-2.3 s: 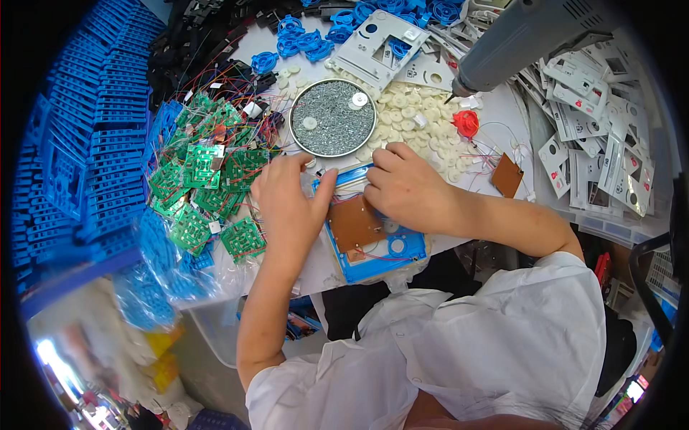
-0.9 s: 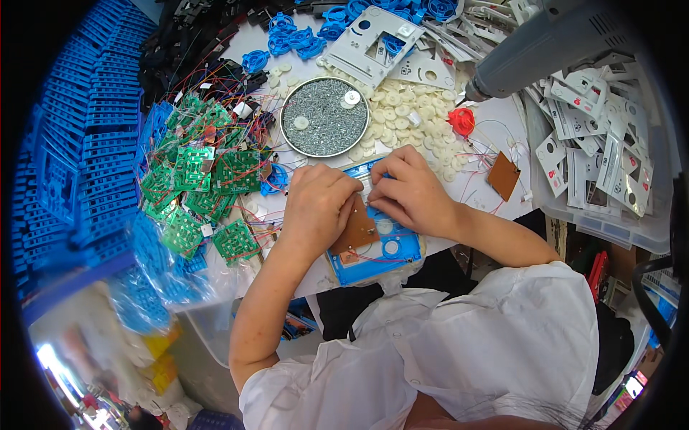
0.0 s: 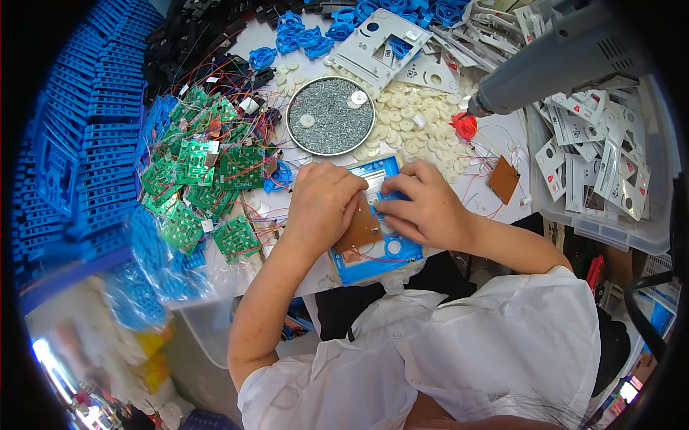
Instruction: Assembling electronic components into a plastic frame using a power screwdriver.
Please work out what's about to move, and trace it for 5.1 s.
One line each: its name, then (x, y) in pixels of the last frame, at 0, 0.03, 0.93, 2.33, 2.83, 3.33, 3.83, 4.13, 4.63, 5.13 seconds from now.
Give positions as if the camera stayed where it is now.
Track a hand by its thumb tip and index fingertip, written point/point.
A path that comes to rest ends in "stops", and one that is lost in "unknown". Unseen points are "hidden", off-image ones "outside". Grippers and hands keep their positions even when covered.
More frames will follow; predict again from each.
left hand: (359, 193)/(361, 189) (359, 193)/(361, 189) (355, 194)/(356, 189) (357, 193)/(358, 188) (360, 194)/(361, 189) (360, 194)/(363, 189) (364, 193)/(368, 188) (352, 202)/(356, 196) (348, 196)/(351, 193) (327, 197)/(328, 191)
right hand: (394, 220)/(383, 209) (394, 220)/(383, 209) (388, 201)/(385, 194) (379, 201)/(380, 193) (386, 204)/(387, 197) (388, 208)/(388, 202) (397, 236)/(387, 216) (400, 223)/(381, 207) (395, 223)/(383, 208) (389, 224)/(377, 207)

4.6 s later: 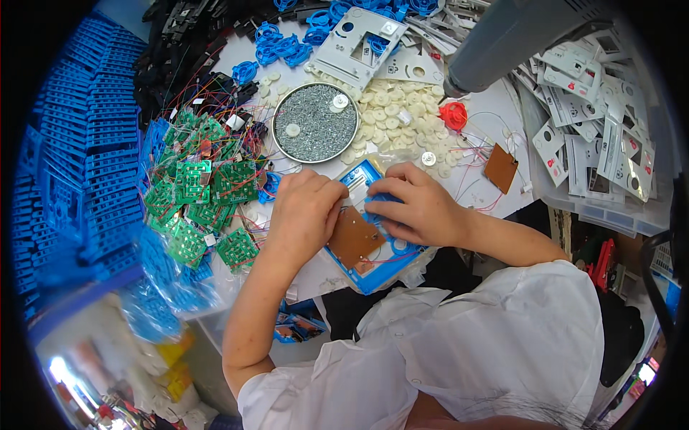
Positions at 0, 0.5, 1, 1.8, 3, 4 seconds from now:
left hand: (340, 200)/(342, 197) (318, 204)/(318, 198) (322, 205)/(320, 200) (353, 208)/(359, 204) (355, 207)/(348, 199) (354, 207)/(347, 207)
right hand: (390, 223)/(375, 209) (384, 224)/(369, 209) (351, 227)/(342, 217) (400, 266)/(386, 248) (397, 238)/(385, 221) (382, 236)/(369, 212)

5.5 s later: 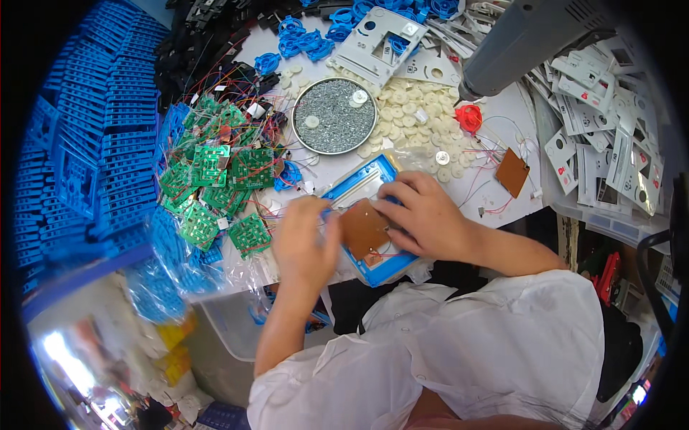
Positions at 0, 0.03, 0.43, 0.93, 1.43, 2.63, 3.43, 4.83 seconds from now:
long black plastic bracket: hidden hidden hidden hidden hidden (361, 177) (371, 202) (370, 226)
left hand: (331, 213)/(326, 203) (323, 211)/(317, 202) (331, 203)/(322, 200) (349, 218)/(344, 213) (356, 220)/(354, 213) (328, 214)/(325, 208) (333, 219)/(327, 213) (352, 232)/(350, 226)
right hand: (394, 233)/(378, 203) (394, 233)/(378, 204) (393, 234)/(380, 205) (361, 212)/(360, 203) (363, 208)/(346, 164) (357, 148)/(339, 128) (394, 229)/(375, 197) (397, 236)/(378, 214)

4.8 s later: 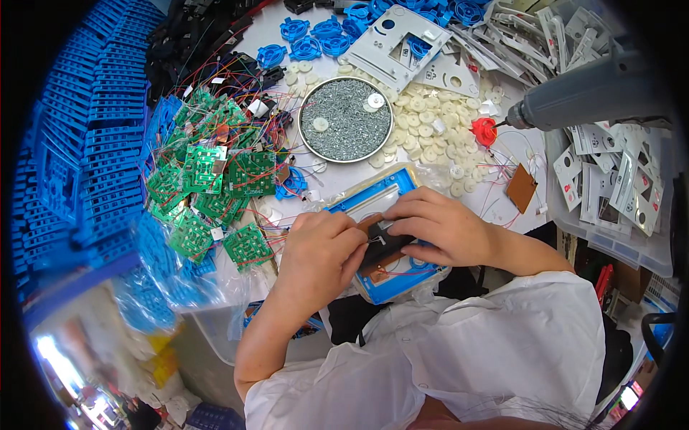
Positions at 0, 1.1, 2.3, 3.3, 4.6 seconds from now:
gray power screwdriver: (590, 94) (590, 94) (590, 94) (590, 94) (582, 135)
left hand: (362, 248)/(361, 242) (364, 246)/(357, 245) (361, 244)/(353, 240) (347, 193)/(344, 183) (387, 201)/(381, 202)
right hand: (408, 252)/(392, 229) (410, 252)/(385, 240) (408, 252)/(382, 242) (420, 245)/(404, 220) (442, 187)/(446, 95)

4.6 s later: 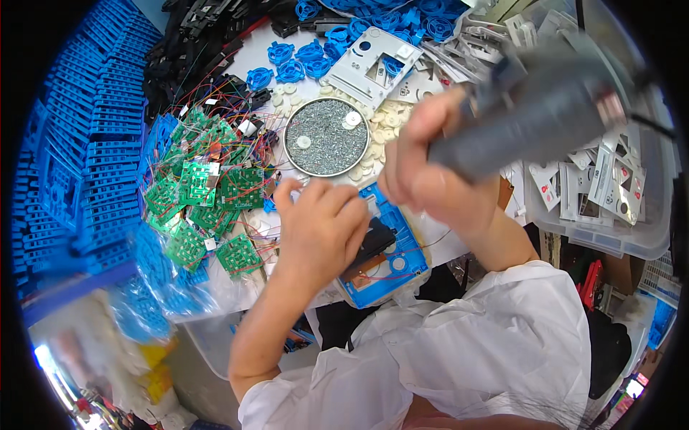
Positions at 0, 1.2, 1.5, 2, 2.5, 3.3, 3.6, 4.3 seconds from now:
long black plastic bracket: (368, 243) (356, 254) (353, 258) (355, 255) (362, 247) (364, 246) stops
gray power screwdriver: (522, 127) (480, 219) (473, 228) (484, 250) (496, 276) (512, 251) (514, 258) (530, 176)
left hand: (363, 210)/(358, 211) (353, 268)/(338, 247) (356, 271)/(340, 249) (361, 273)/(343, 250) (366, 272)/(349, 247) (364, 272)/(352, 246) (365, 272)/(352, 245) (359, 270)/(346, 246)
right hand: (396, 187)/(397, 110) (361, 271)/(352, 228) (350, 272)/(341, 238) (352, 279)/(345, 250) (359, 298)/(355, 271) (363, 288)/(362, 251) (361, 287)/(359, 255) (390, 270)/(374, 131)

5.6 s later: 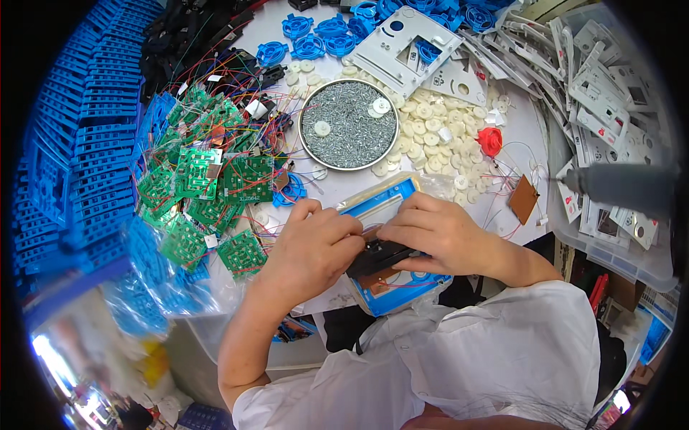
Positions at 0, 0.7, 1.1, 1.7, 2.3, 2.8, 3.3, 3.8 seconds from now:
left hand: (353, 253)/(357, 249) (355, 252)/(358, 243) (355, 251)/(354, 241) (354, 260)/(358, 251) (354, 257)/(361, 244) (354, 259)/(359, 248) (359, 257)/(360, 247) (368, 268)/(362, 243)

